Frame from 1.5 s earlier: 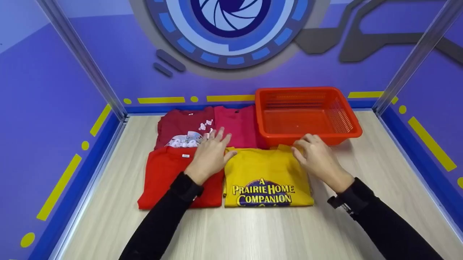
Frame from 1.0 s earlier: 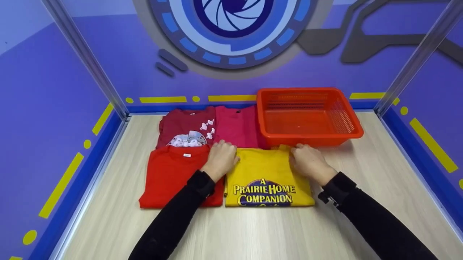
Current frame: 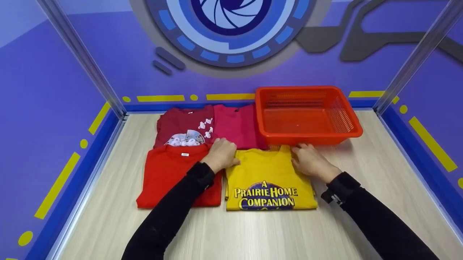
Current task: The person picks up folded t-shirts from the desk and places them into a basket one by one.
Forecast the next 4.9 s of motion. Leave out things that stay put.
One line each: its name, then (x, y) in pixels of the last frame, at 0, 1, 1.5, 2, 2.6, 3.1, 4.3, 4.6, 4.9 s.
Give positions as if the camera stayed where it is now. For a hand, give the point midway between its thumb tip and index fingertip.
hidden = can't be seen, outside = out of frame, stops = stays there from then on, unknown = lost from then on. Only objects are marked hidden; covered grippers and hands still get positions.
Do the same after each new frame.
yellow printed t-shirt: (270, 179) (268, 177) (268, 155) (274, 153) (294, 126) (315, 118) (311, 126) stops
left hand: (238, 162) (239, 156) (237, 147) (244, 134) (261, 111) (282, 99) (278, 109) (274, 114) (275, 117)
right hand: (294, 157) (295, 157) (306, 143) (313, 137) (341, 112) (364, 99) (338, 112) (336, 118) (334, 120)

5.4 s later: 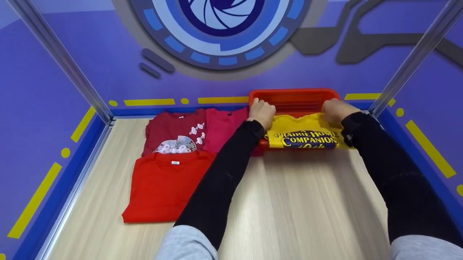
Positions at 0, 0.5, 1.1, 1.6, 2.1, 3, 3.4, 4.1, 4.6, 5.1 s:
yellow printed t-shirt: (304, 131) (302, 126) (298, 124) (298, 123) (294, 122) stops
pink t-shirt: (224, 128) (224, 128) (224, 128) (224, 128) (224, 128) (224, 128) (224, 128) (227, 136) (224, 135) (225, 142)
left hand: (272, 120) (271, 117) (270, 114) (269, 107) (281, 134) (264, 158) (238, 172) (227, 146) (231, 151) (238, 168)
right hand: (327, 121) (324, 117) (323, 113) (321, 106) (316, 134) (289, 155) (257, 177) (240, 147) (241, 149) (246, 161)

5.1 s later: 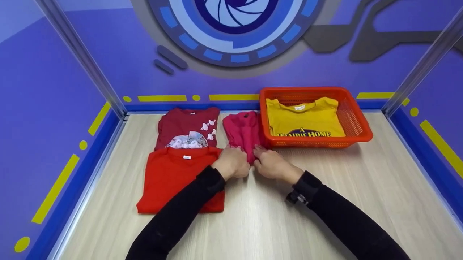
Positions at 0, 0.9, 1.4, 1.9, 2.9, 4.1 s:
pink t-shirt: (244, 134) (255, 161) (258, 169) (264, 178) (272, 185) (273, 185)
left hand: (248, 164) (250, 184) (244, 180) (244, 184) (248, 183) (246, 168)
right hand: (255, 157) (270, 173) (267, 173) (276, 178) (285, 177) (288, 164)

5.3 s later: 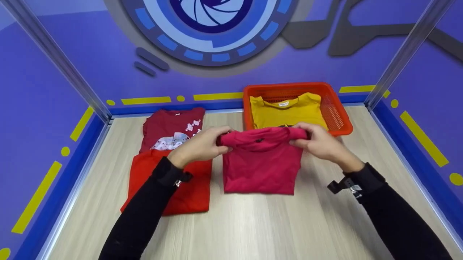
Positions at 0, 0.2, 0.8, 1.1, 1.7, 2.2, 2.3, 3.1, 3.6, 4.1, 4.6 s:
pink t-shirt: (260, 160) (266, 154) (288, 126) (289, 120) (290, 119) (289, 119) (289, 119) (286, 113) stops
left hand: (237, 147) (242, 142) (260, 110) (261, 101) (260, 103) (257, 107) (257, 106) (258, 106) (259, 101) (257, 97) (244, 119)
right hand: (290, 143) (298, 136) (322, 104) (317, 100) (308, 102) (309, 104) (309, 105) (309, 97) (308, 97) (304, 97) (268, 116)

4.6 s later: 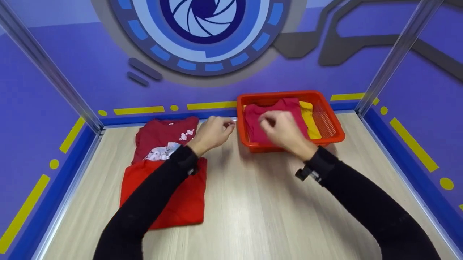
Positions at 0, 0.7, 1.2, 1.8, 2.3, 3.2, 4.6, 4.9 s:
plain bright red t-shirt: (172, 196) (172, 196) (172, 195) (167, 194) (176, 197) (219, 196) (239, 197) (239, 196)
left hand: (237, 128) (190, 170) (166, 176) (160, 183) (165, 189) (200, 192) (211, 169) (214, 167)
right hand: (261, 125) (215, 175) (197, 177) (193, 185) (201, 187) (240, 183) (269, 164) (266, 165)

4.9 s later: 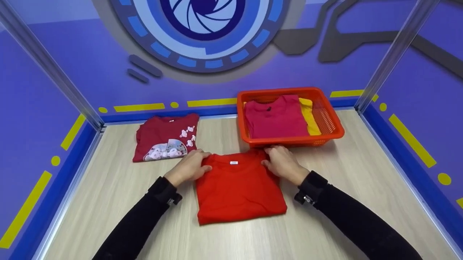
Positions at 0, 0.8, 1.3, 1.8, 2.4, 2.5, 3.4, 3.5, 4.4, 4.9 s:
plain bright red t-shirt: (239, 186) (239, 186) (241, 182) (248, 166) (270, 143) (274, 142) (284, 126) (284, 126) (282, 121) (282, 119)
left hand: (215, 164) (216, 165) (215, 159) (219, 147) (240, 127) (244, 124) (254, 102) (254, 101) stops
right hand: (266, 161) (266, 158) (274, 154) (287, 138) (316, 118) (319, 114) (316, 98) (314, 99) stops

